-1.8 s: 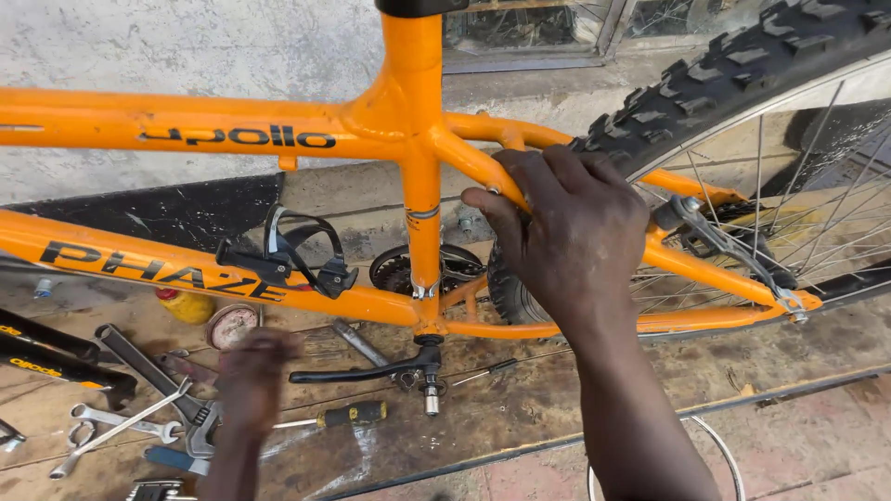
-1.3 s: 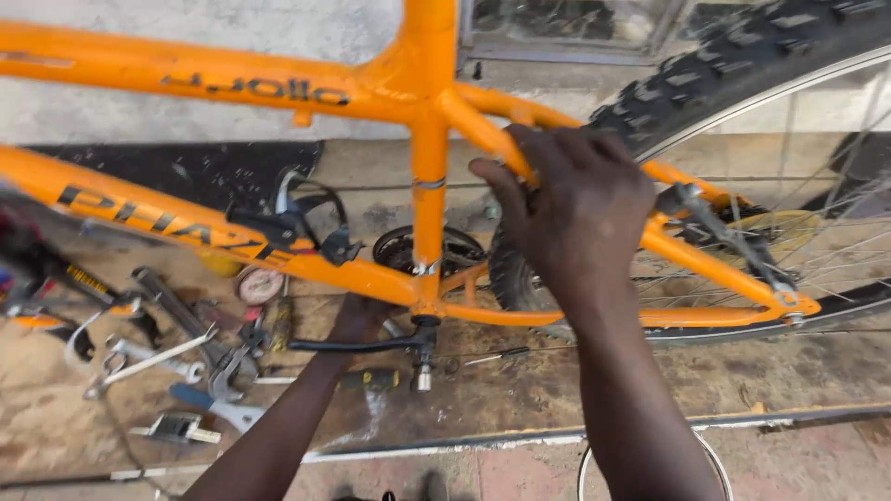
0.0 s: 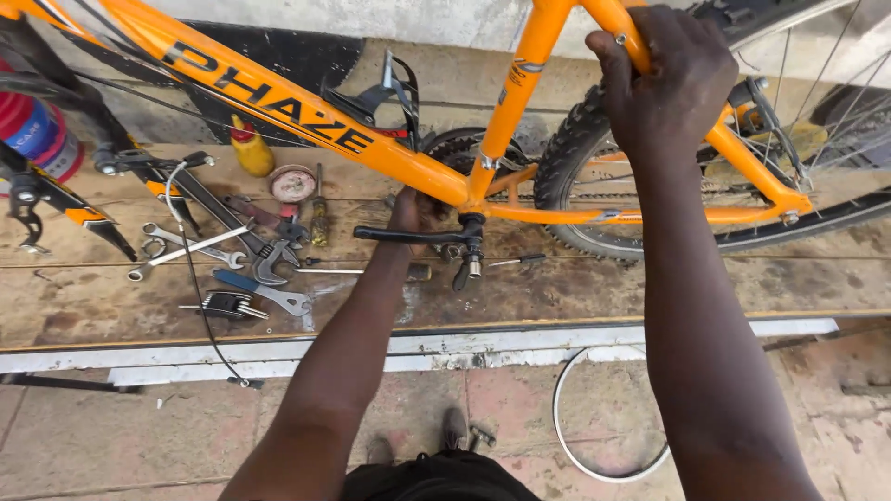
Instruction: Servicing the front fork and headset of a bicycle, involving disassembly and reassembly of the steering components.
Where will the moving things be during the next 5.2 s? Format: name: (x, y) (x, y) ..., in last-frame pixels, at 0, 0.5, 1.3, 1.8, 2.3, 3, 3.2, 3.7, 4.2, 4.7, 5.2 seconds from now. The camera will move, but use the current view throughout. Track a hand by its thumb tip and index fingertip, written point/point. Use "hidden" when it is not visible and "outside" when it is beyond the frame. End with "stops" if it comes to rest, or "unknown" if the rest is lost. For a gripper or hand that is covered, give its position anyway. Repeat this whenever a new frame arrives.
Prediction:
orange Apollo Phaze bicycle: (518, 90) (524, 71) (514, 77) (511, 83) (520, 72) (530, 65) (530, 67) (529, 68) (533, 63) (528, 62) (540, 78)
left hand: (436, 174)/(450, 184) (450, 184)/(449, 202) (441, 187)/(442, 199) (418, 251)/(424, 258) (463, 101)/(468, 86) (520, 91)/(508, 95) (538, 116)/(518, 117) (519, 164)/(490, 150) (508, 166)/(480, 153) (519, 159)/(495, 146) (481, 78)/(480, 83)
right hand: (589, 33)/(620, 17) (593, 17)/outside (583, 29)/(609, 17) (587, 32)/(615, 16) (584, 28)/(611, 8) (580, 48)/(606, 21) (579, 51)/(601, 19) (587, 52)/(604, 20) (585, 44)/(608, 16) (586, 41)/(603, 11) (595, 36)/(618, 11)

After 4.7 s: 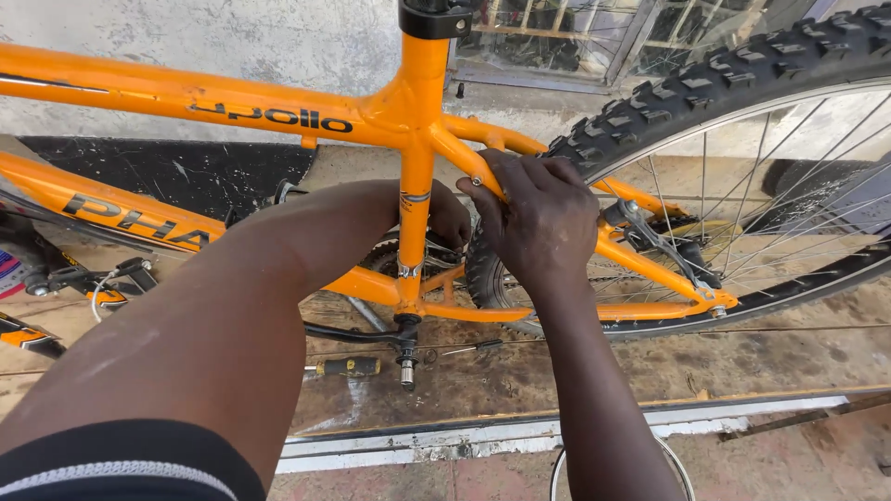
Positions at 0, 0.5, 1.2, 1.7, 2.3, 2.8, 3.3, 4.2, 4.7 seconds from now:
orange Apollo Phaze bicycle: (415, 198) (425, 213) (413, 214) (392, 216) (387, 209) (390, 210) (394, 214) stops
left hand: (469, 252)/(444, 241) (405, 193)/(407, 197) (333, 306)/(344, 317) (367, 311)/(374, 299) (385, 298)/(391, 305) (383, 310)/(386, 312) (391, 316)/(391, 311) (384, 302)/(390, 293) (394, 325)/(404, 322)
right hand: (468, 178)/(480, 152) (469, 176)/(492, 153) (457, 180)/(482, 156) (441, 178)/(474, 157) (438, 180)/(465, 161) (440, 183)/(464, 164) (443, 189)/(466, 168) (448, 187)/(467, 164) (450, 184)/(472, 162)

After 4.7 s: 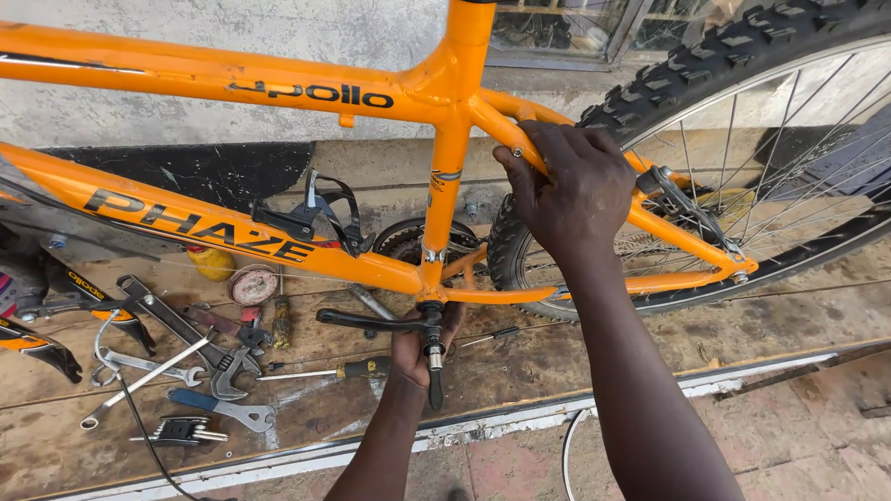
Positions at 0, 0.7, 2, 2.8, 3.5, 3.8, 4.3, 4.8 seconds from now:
orange Apollo Phaze bicycle: (444, 181) (448, 182) (445, 179) (439, 181) (442, 179) (446, 182) (448, 191) (444, 200)
left hand: (419, 302)/(428, 299) (395, 279)/(403, 274) (407, 291)/(404, 265) (405, 290)/(413, 276) (412, 284)/(415, 275) (405, 279)/(405, 273) (402, 288)/(401, 279) (355, 293)/(341, 270)
right hand: (495, 146)/(515, 123) (496, 152)/(519, 128) (496, 146)/(523, 129) (496, 141)/(522, 133) (498, 144)/(521, 136) (498, 152)/(522, 135) (503, 157)/(521, 136) (500, 174)/(528, 149)

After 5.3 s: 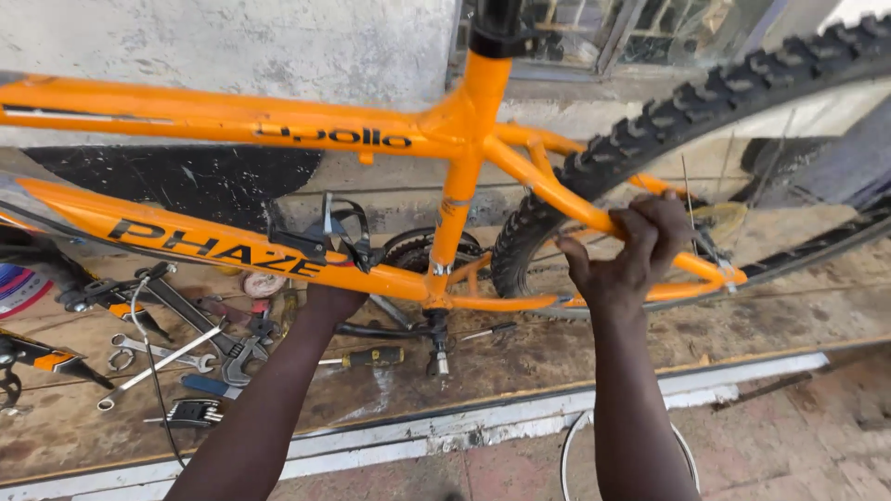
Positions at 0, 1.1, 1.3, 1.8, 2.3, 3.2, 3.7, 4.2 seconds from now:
orange Apollo Phaze bicycle: (455, 205) (454, 184) (456, 186) (450, 201) (444, 217) (423, 147) (434, 153) (442, 159)
left hand: (372, 278)/(362, 275) (320, 291)/(316, 281) (290, 276)/(285, 268) (341, 284)/(330, 281) (410, 319)/(401, 326) (426, 279)/(441, 320) (421, 290)/(463, 301) (458, 272)/(505, 257)
right hand: (553, 241)/(618, 211) (625, 185)/(672, 195) (583, 223)/(640, 173) unknown

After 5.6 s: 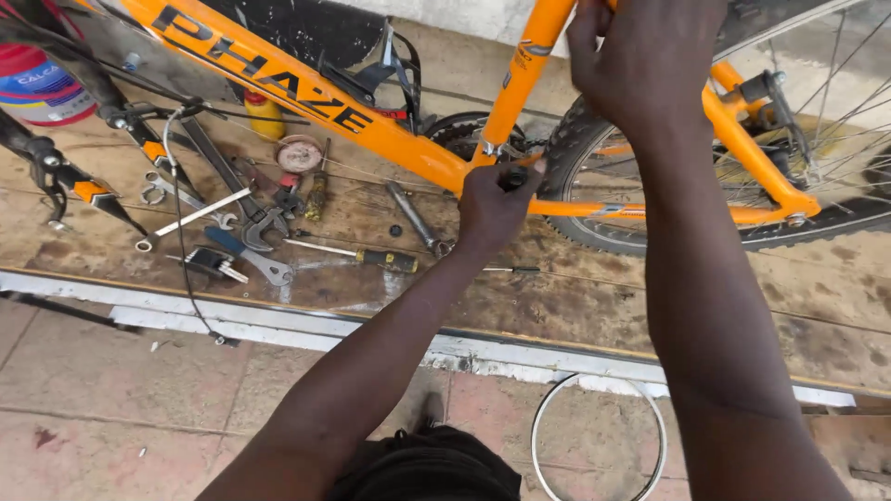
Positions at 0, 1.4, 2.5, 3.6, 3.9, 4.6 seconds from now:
orange Apollo Phaze bicycle: (521, 81) (482, 29) (482, 8) outside outside outside
left hand: (542, 166)/(513, 205) (406, 205)/(408, 208) (375, 192)/(368, 212) (538, 150)/(501, 122) (530, 154)/(514, 136) (470, 196)/(443, 178)
right hand: (606, 3)/(614, 6) outside outside outside outside outside

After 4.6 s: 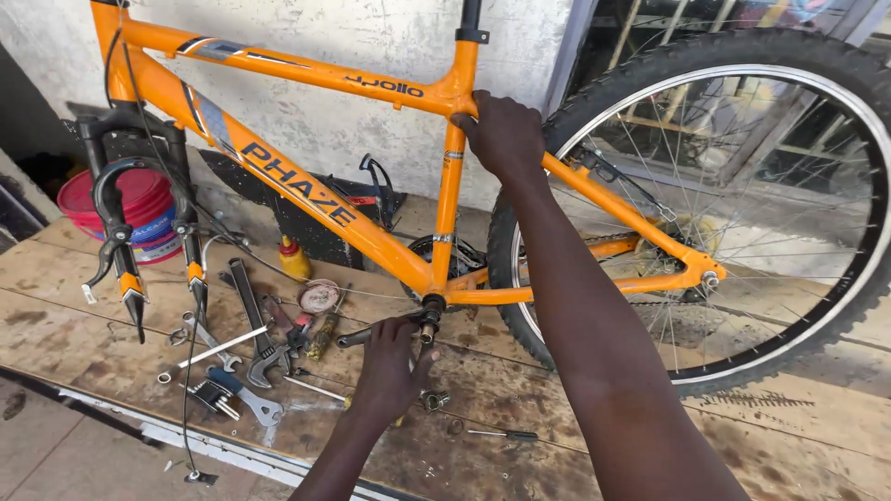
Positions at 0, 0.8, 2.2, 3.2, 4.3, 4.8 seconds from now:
orange Apollo Phaze bicycle: (451, 174) (449, 182) (438, 187) stops
thin bicycle cable with black housing: hidden (271, 252) (255, 270) (241, 266) (251, 305) (267, 295)
left hand: (436, 350)/(418, 329) (318, 280)/(325, 280) (257, 226)/(273, 222) (248, 228)/(246, 232) (251, 285)/(240, 259) (268, 274)/(270, 275)
right hand: (454, 115)/(474, 103) (429, 266)/(449, 249) (313, 304)/(319, 317) (246, 313)/(250, 309) (287, 351)/(287, 344) (275, 349)/(281, 347)

